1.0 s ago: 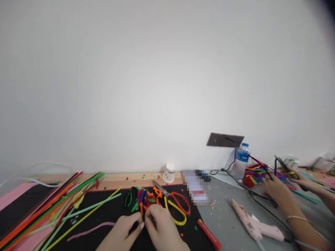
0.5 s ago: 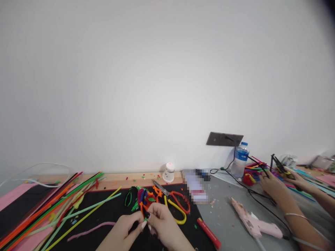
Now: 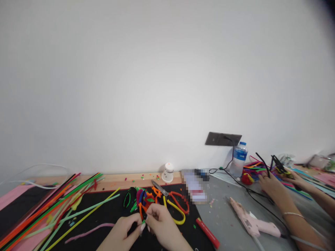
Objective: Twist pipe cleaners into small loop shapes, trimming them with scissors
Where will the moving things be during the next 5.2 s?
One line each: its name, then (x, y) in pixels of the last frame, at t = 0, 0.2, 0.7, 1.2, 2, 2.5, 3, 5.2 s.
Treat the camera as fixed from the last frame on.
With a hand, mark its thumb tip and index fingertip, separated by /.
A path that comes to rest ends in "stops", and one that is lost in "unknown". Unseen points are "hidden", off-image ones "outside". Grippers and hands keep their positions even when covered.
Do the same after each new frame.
short green pipe cleaner: (144, 222) (144, 222) (136, 225) (138, 213) (132, 219) (130, 216) (128, 218) (141, 229)
left hand: (145, 222)/(139, 235) (145, 223)/(139, 236) (140, 209)/(132, 224) (133, 202)/(136, 205) (135, 208)/(147, 206) (134, 205)/(144, 208) (138, 208)/(145, 213) (146, 231)/(149, 219)
right hand: (147, 219)/(150, 222) (144, 216)/(150, 222) (135, 226)/(141, 225) (144, 216)/(144, 228) (140, 219)/(144, 233) (142, 217)/(145, 225) (140, 219)/(143, 220) (142, 214)/(142, 222)

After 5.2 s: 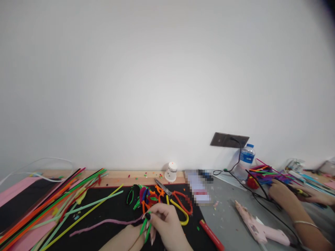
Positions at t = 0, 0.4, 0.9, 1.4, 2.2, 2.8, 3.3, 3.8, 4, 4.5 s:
short green pipe cleaner: (146, 228) (151, 212) (149, 209) (150, 209) (153, 211) (153, 213) (153, 213) (155, 210) (154, 209) (155, 205)
left hand: (150, 230)/(153, 219) (150, 222)/(155, 218) (147, 216)/(155, 207) (147, 218)/(154, 212) (150, 216)/(147, 232) (150, 219)/(152, 227) (153, 220)/(149, 235) (150, 214)/(149, 228) (148, 214)/(145, 227) (149, 215)/(148, 228)
right hand: (146, 213)/(146, 221) (160, 199)/(160, 206) (158, 204)/(160, 199) (157, 206)/(157, 198) (157, 203)/(160, 205) (160, 200)/(163, 205) (160, 200)/(163, 205) (164, 198)/(167, 205) (162, 199)/(164, 203) (156, 207)/(157, 203)

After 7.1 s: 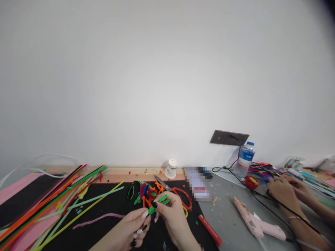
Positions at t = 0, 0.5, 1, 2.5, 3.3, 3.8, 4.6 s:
short green pipe cleaner: (157, 205) (153, 199) (152, 200) (149, 206) (151, 207) (152, 210) (147, 208)
left hand: (150, 212)/(150, 224) (146, 206)/(146, 216) (144, 205)/(143, 216) (146, 204)/(140, 218) (146, 208)/(142, 220) (146, 214)/(141, 225) (144, 219)/(139, 229)
right hand: (154, 204)/(156, 204) (155, 203)/(158, 199) (154, 206)/(157, 202) (153, 209)/(148, 206) (152, 208)/(145, 210) (149, 214)/(147, 218) (147, 216)/(142, 225)

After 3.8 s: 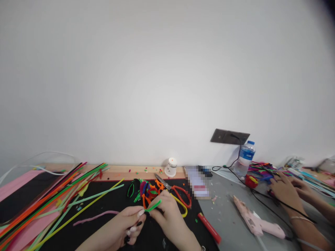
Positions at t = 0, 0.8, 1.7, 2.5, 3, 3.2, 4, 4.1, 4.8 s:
short green pipe cleaner: (152, 208) (147, 205) (150, 204) (151, 213) (151, 211) (150, 209) (143, 197) (139, 194) (132, 196)
orange and black pipe cleaner figure: hidden hidden hidden (159, 187) (159, 187) (159, 187) (157, 193) (149, 204) (147, 206)
left hand: (146, 212)/(141, 222) (144, 216)/(139, 226) (148, 217)/(145, 231) (146, 214)/(144, 226) (148, 219)/(146, 236) (150, 222)/(149, 240) (147, 204)/(150, 211) (144, 201)/(149, 207) (144, 200)/(140, 209)
right hand: (149, 212)/(147, 215) (147, 214)/(142, 222) (152, 216)/(153, 221) (148, 215)/(147, 207) (148, 219)/(151, 222) (149, 220)/(154, 224) (160, 195)/(161, 189) (157, 197)/(159, 195) (150, 214)/(145, 209)

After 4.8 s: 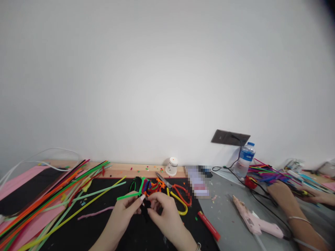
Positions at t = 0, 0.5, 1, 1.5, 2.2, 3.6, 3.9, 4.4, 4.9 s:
short green pipe cleaner: (135, 192) (135, 193) (133, 196) (135, 198) (136, 197) (144, 208) (148, 215) (153, 228) (149, 215)
short black pipe cleaner: (146, 213) (148, 210) (147, 208) (150, 207) (148, 213) (151, 206) (154, 204) (152, 212) (154, 205)
left hand: (146, 196)/(142, 205) (146, 196)/(145, 195) (144, 195)/(142, 204) (146, 197)/(148, 200) (146, 197)/(139, 210) (146, 203)/(146, 202) (151, 209)/(149, 208) (154, 232)/(147, 226) (154, 212)/(145, 215)
right hand: (152, 211)/(147, 205) (156, 203)/(149, 206) (156, 200)/(153, 207) (153, 201)/(151, 203) (153, 201)/(155, 205) (152, 199)/(155, 205) (158, 193)/(160, 194) (154, 199)/(157, 198) (157, 193)/(159, 199)

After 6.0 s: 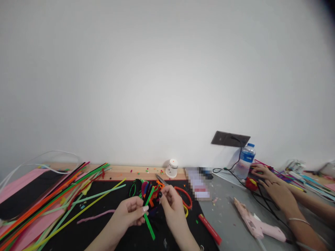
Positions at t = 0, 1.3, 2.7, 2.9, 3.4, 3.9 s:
short green pipe cleaner: (147, 211) (152, 214) (153, 202) (149, 196) (147, 195) (144, 191)
short black pipe cleaner: (148, 195) (152, 202) (146, 193) (143, 189) (140, 189) (136, 186)
orange and black pipe cleaner figure: hidden hidden hidden (156, 200) (153, 201) (149, 201)
left hand: (149, 206)/(142, 210) (152, 215)/(150, 212) (149, 206)/(147, 203) (146, 201)/(142, 197) (146, 201)/(141, 197) (141, 196)/(139, 190)
right hand: (161, 195)/(161, 199) (156, 201)/(159, 204) (162, 192)/(166, 205) (159, 195)/(160, 203) (158, 198)/(159, 209) (149, 207)/(153, 205)

